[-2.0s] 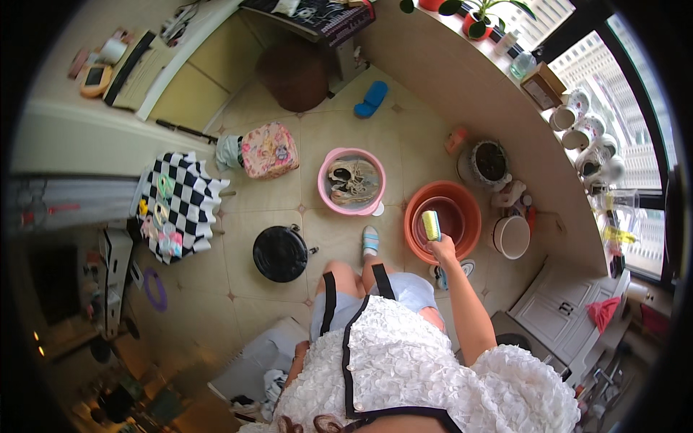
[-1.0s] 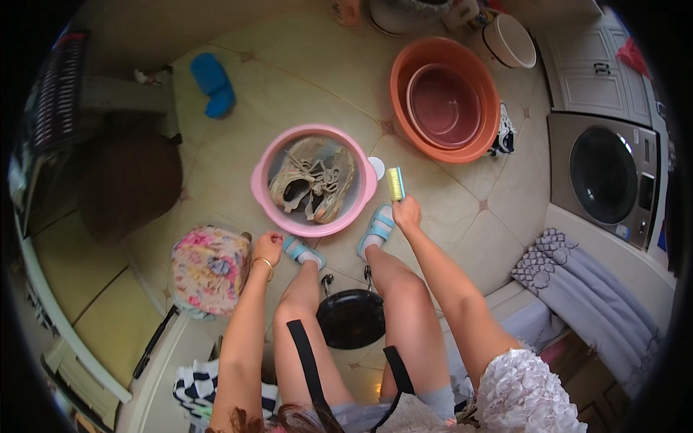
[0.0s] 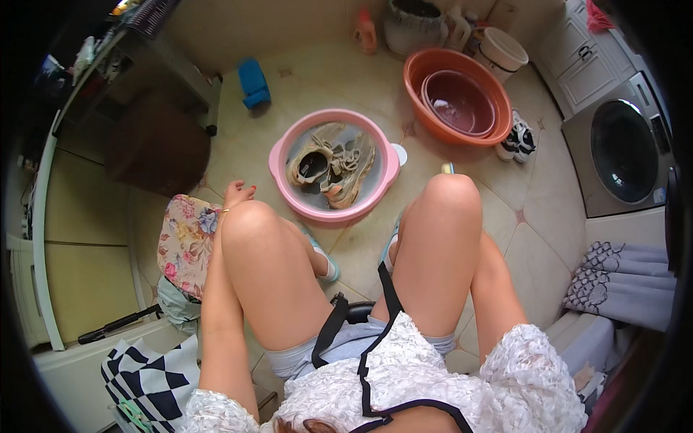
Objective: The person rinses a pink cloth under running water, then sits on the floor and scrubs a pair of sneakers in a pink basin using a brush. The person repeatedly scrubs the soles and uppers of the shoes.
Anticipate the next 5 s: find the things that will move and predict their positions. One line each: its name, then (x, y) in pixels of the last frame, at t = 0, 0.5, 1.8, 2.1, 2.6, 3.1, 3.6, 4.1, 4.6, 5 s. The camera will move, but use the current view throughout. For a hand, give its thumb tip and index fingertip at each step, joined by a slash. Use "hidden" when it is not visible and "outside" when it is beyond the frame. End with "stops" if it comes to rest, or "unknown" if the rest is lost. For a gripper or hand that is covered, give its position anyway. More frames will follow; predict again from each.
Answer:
blue scrub brush with yellow bristles: (448, 169) (494, 169) (410, 171) (419, 173) (445, 180) (408, 148) (441, 162) (414, 186) stops
beige lace-up sneaker with orange heel: (350, 173) (350, 173) (352, 171) (354, 169) (354, 167) (352, 167) (351, 166) (342, 159) stops
round white jar lid: (398, 155) (398, 155) hidden (401, 159) (441, 159) (433, 150) stops
left hand: (251, 188)/(243, 182) (283, 86)/(282, 87) (333, 194)/(333, 197) (334, 196)/(333, 194) (332, 196)/(334, 195) (328, 196)/(331, 196) (328, 198)/(330, 198) (321, 191)/(314, 189) (306, 185)/(298, 171) (306, 173)/(290, 160)
right hand: (438, 184)/(448, 187) (479, 180)/(483, 182) (393, 145)/(394, 158) (407, 155)/(410, 165) (444, 163)/(444, 169) (402, 158)/(409, 162) (431, 166)/(435, 170) (406, 176)/(411, 168) (327, 191)/(328, 185) (320, 166)/(319, 165)

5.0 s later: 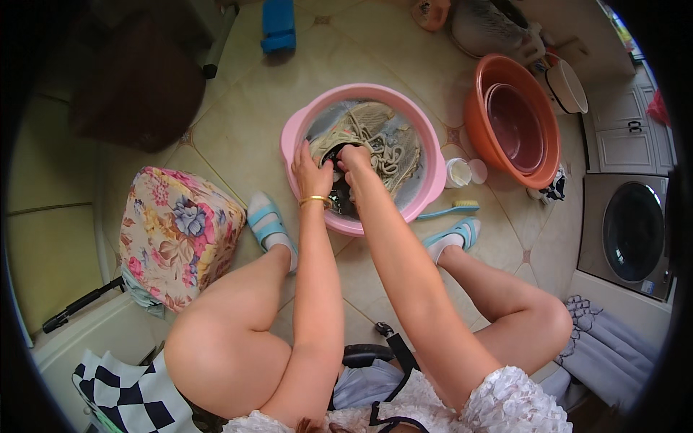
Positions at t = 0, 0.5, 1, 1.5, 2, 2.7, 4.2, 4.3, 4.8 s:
black insole with yellow underside: (334, 156) (334, 159) (333, 159) (338, 160) (348, 185) (409, 178) (397, 185) (395, 184) (388, 182)
left hand: (325, 163)/(307, 141) (316, 172)/(311, 146) (312, 175)/(309, 148) (314, 176)/(311, 149) (320, 168)/(312, 153) (322, 176)/(312, 174) (304, 172)/(307, 151) (306, 173)/(310, 151) (317, 164)/(309, 136)
right hand: (342, 154)/(340, 152) (336, 156)/(338, 158) (334, 157)/(337, 163) (350, 150)/(348, 161) (364, 190)/(355, 199) (419, 206)/(408, 203) (401, 201)/(393, 204) (400, 200)/(392, 203) (394, 195)/(385, 201)

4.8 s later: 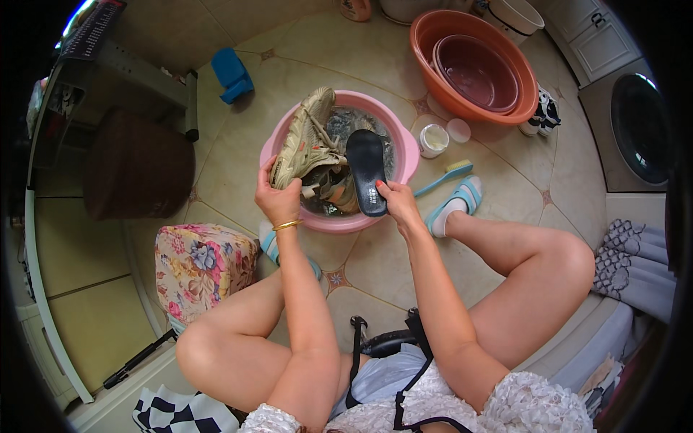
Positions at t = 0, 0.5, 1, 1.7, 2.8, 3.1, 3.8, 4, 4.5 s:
blue scrub brush with yellow bristles: (447, 176) (447, 176) (447, 176) (449, 175) (350, 186) (352, 199) (348, 153) (349, 186) (356, 190)
black insole with yellow underside: (367, 172) (367, 173) (354, 155) (356, 150) (341, 157) (342, 163) (345, 170) (343, 168) (342, 161)
beige lace-up sneaker: (304, 141) (318, 142) (301, 153) (310, 160) stops
left hand: (291, 178)/(277, 157) (295, 184)/(291, 162) (293, 184)/(277, 176) (351, 169)/(341, 164) (324, 167)/(356, 159) (324, 175)/(354, 167) (325, 169)/(349, 161) (325, 173)/(350, 166) (328, 170)/(354, 164)
right hand: (376, 181)/(371, 190) (374, 185)/(373, 192) (362, 167)/(364, 173) (417, 184)/(431, 188) (361, 214)/(358, 202) (360, 226)/(358, 210) (353, 169)/(353, 164) (359, 207)/(358, 203) (364, 210)/(362, 201)

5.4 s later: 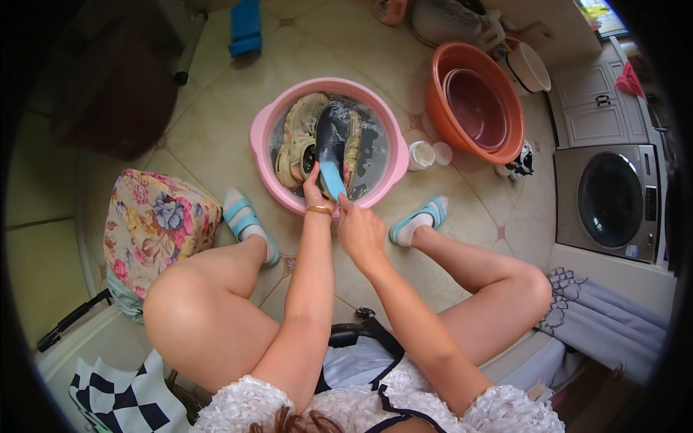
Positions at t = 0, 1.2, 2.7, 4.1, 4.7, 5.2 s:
blue scrub brush with yellow bristles: (335, 185) (332, 179) (336, 186) (365, 142) (372, 147) (372, 147)
black insole with yellow underside: (332, 146) (332, 145) (332, 190) (323, 180) (318, 175) (324, 174)
left hand: (315, 161)/(336, 158) (311, 159)/(330, 156) (301, 149)/(332, 139) (298, 133)/(333, 128) (291, 129)/(332, 127) (294, 128)/(336, 128)
right hand: (344, 210)/(343, 198) (344, 205)/(342, 193) (339, 217)/(342, 204) (364, 166)/(369, 155) (429, 159)/(430, 155) (416, 161)/(411, 155)

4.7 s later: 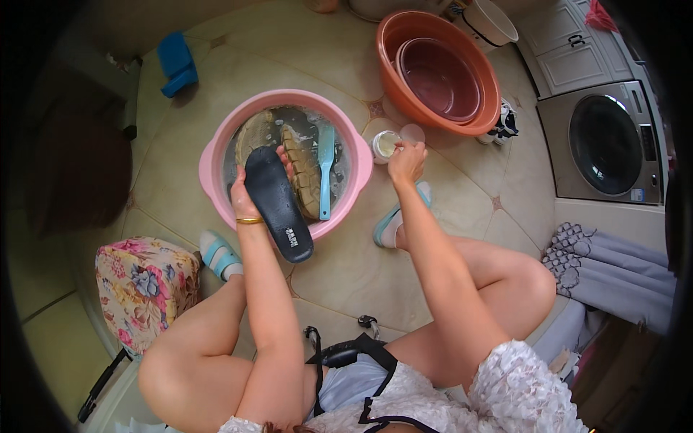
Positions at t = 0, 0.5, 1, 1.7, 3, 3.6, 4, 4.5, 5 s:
blue scrub brush with yellow bristles: (326, 165) (326, 165) (326, 165) (326, 165) (324, 164) (274, 178) (279, 161) (277, 170) (274, 194)
black insole with yellow underside: (277, 202) (281, 202) (280, 203) (281, 190) (278, 199) (287, 194) (297, 196) (289, 193) (275, 185)
left hand: (238, 162)/(278, 147) (238, 161)/(282, 148) (237, 162)/(276, 147) (238, 157)/(278, 139) (234, 165)/(269, 145) (245, 165)/(285, 143) (253, 159)/(290, 139) (246, 160)/(279, 137) (238, 160)/(277, 143)
right hand: (398, 149)/(399, 145) (387, 153)/(381, 146) (404, 144)/(396, 138) (291, 220)/(286, 192) (331, 173)/(330, 162) (290, 195)/(284, 178) (291, 174)/(288, 161) (288, 188)/(283, 172) (286, 213)/(280, 196)

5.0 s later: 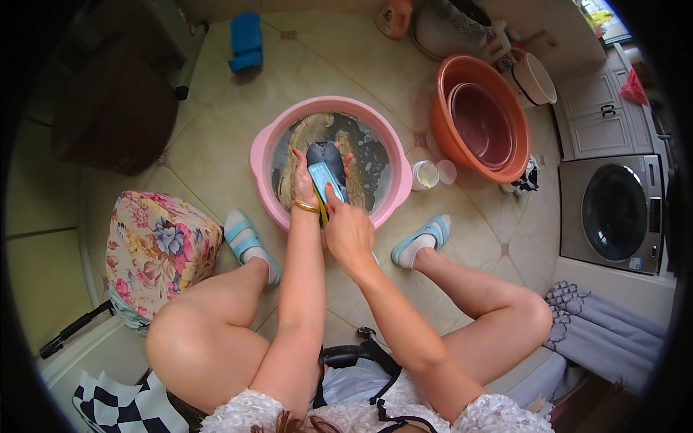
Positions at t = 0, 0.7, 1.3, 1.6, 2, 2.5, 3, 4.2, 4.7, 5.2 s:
blue scrub brush with yellow bristles: (328, 188) (342, 179) (340, 164) (331, 187) (327, 180) (339, 157) (340, 172) (346, 163) (340, 185) (341, 159)
black insole with yellow underside: (327, 181) (327, 190) (331, 184) (330, 178) (333, 179) (336, 194) (333, 197) (330, 184) (324, 175) (331, 177)
left hand: (299, 147)/(339, 143) (300, 150)/(336, 145) (310, 149)/(350, 146) (303, 150)/(342, 142) (301, 153)/(330, 140) (310, 151)/(338, 142) (309, 151)/(341, 148) (303, 147)/(337, 146) (301, 149)/(335, 147) (313, 149)/(349, 150)
right hand: (333, 209)/(331, 192) (348, 198)/(345, 181) (342, 181)/(341, 167) (336, 206)/(334, 188) (333, 198)/(332, 182) (343, 179)/(342, 161) (344, 190)/(343, 173) (342, 192)/(341, 176) (340, 204)/(342, 186) (341, 171)/(342, 158)

